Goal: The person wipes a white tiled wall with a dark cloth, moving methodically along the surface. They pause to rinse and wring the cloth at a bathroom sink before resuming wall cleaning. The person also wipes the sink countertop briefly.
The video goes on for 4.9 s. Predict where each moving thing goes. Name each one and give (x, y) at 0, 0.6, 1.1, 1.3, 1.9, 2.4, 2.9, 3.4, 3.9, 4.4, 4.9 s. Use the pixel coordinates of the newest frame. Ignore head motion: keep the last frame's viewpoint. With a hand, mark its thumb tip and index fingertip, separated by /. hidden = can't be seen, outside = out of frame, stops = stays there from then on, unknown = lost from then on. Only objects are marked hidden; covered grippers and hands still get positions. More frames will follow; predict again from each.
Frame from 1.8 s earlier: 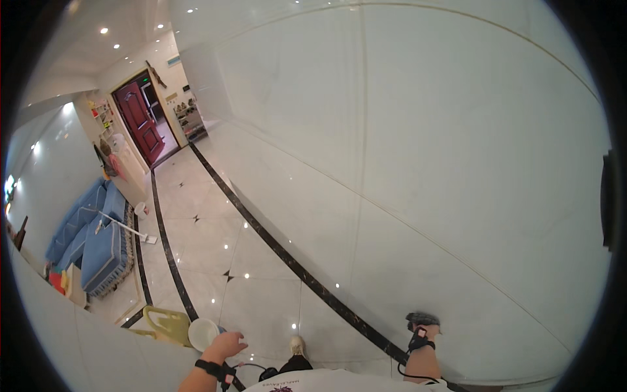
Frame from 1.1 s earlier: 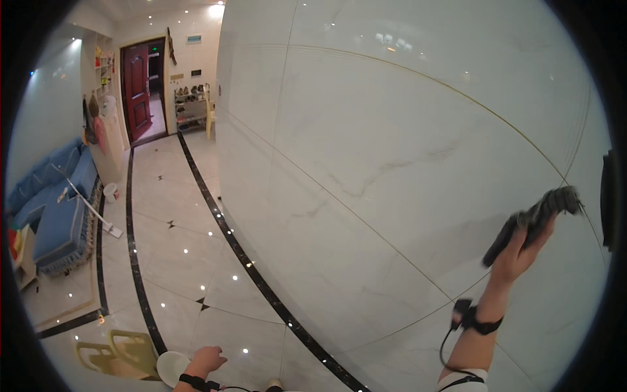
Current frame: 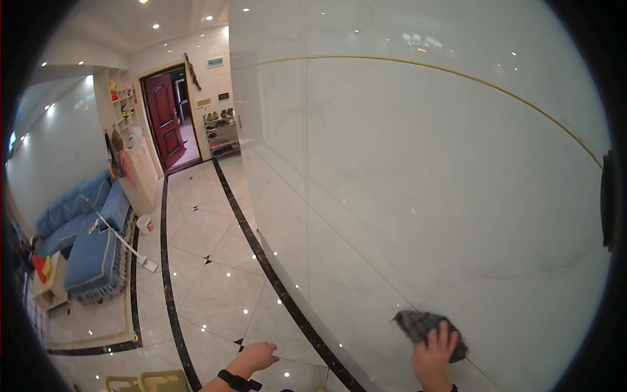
dark gray cloth: (431, 332) (351, 204) (290, 163) (313, 218) (573, 309) (530, 241) (363, 278) (559, 297) hidden hidden hidden
left hand: (278, 360)/(274, 350) (215, 316)/(212, 309) (209, 309)/(207, 303) (201, 308)/(197, 302) (258, 316)/(257, 307) (256, 322)/(256, 312) (268, 332)/(271, 323) (287, 336)/(290, 325) (298, 390)/(300, 377) outside outside
right hand: (420, 343)/(424, 336) (342, 212)/(343, 210) (282, 174)/(281, 164) (304, 228)/(303, 220) (563, 314)/(583, 304) (518, 246)/(543, 224) (357, 292)/(352, 276) (532, 307)/(556, 294) unknown

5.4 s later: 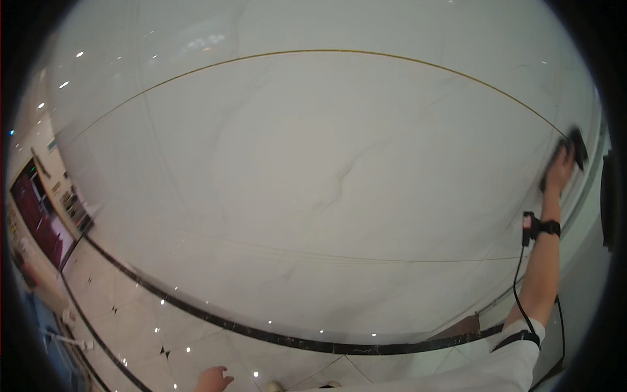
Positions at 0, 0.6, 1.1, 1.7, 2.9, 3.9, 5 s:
dark gray cloth: (566, 155) (513, 90) (286, 253) (528, 229) (553, 165) (537, 249) (526, 269)
left hand: (232, 379)/(224, 369) outside/(223, 389) outside (227, 385)/(221, 374) (272, 390)/(262, 380) outside outside
right hand: (563, 146)/(570, 141) (497, 65)/(512, 47) (288, 270)/(274, 260) (520, 226)/(536, 221) (536, 175)/(549, 156) (535, 243)/(547, 239) (532, 258)/(527, 255)

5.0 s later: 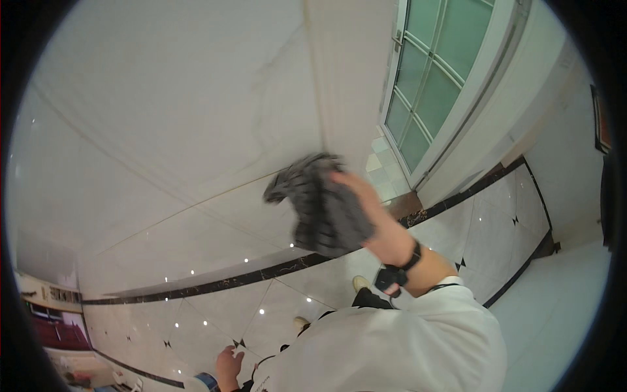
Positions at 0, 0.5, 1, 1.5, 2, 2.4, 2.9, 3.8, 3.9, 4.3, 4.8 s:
dark gray cloth: (319, 204) (347, 127) (361, 83) (331, 161) outside (308, 15) (338, 154) (335, 116) (323, 72) (333, 167) (330, 181)
left hand: (242, 353)/(233, 346) (276, 360)/(264, 355) (315, 381)/(303, 377) (353, 376)/(340, 379) (402, 336)/(389, 344) (387, 331)/(373, 339) (385, 336)/(371, 342) (403, 89)/(407, 60) (406, 62)/(406, 39) (383, 44)/(382, 26) (368, 48)/(373, 26)
right hand: (335, 178)/(326, 172) (356, 131)/(345, 111) (361, 85)/(355, 64) (330, 142)/(321, 145) outside (309, 15)/outside (327, 128)/(312, 129) (332, 131)/(326, 106) (329, 112)/(324, 77) (331, 167)/(330, 161) (330, 181)/(328, 174)

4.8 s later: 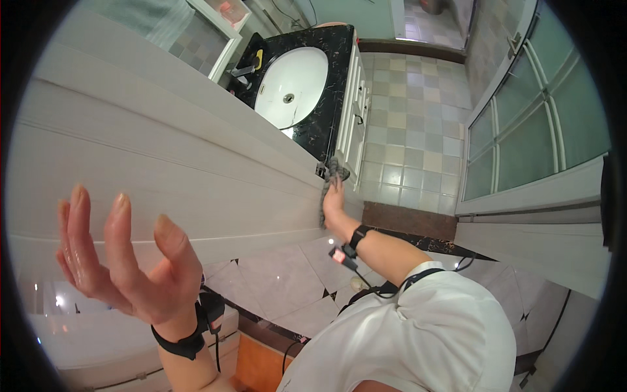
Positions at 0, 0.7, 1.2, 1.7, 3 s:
dark gray cloth: (331, 184) (304, 204) (342, 210) (340, 235) (530, 227)
left hand: (139, 220)/(118, 197) (138, 207)/(121, 188) (129, 198)/(117, 179) (147, 170)/(141, 154) (136, 182)/(126, 163)
right hand: (329, 185)/(336, 174) (294, 215)/(308, 188) (339, 203)/(342, 201) (336, 216)/(331, 221) (523, 243)/(527, 234)

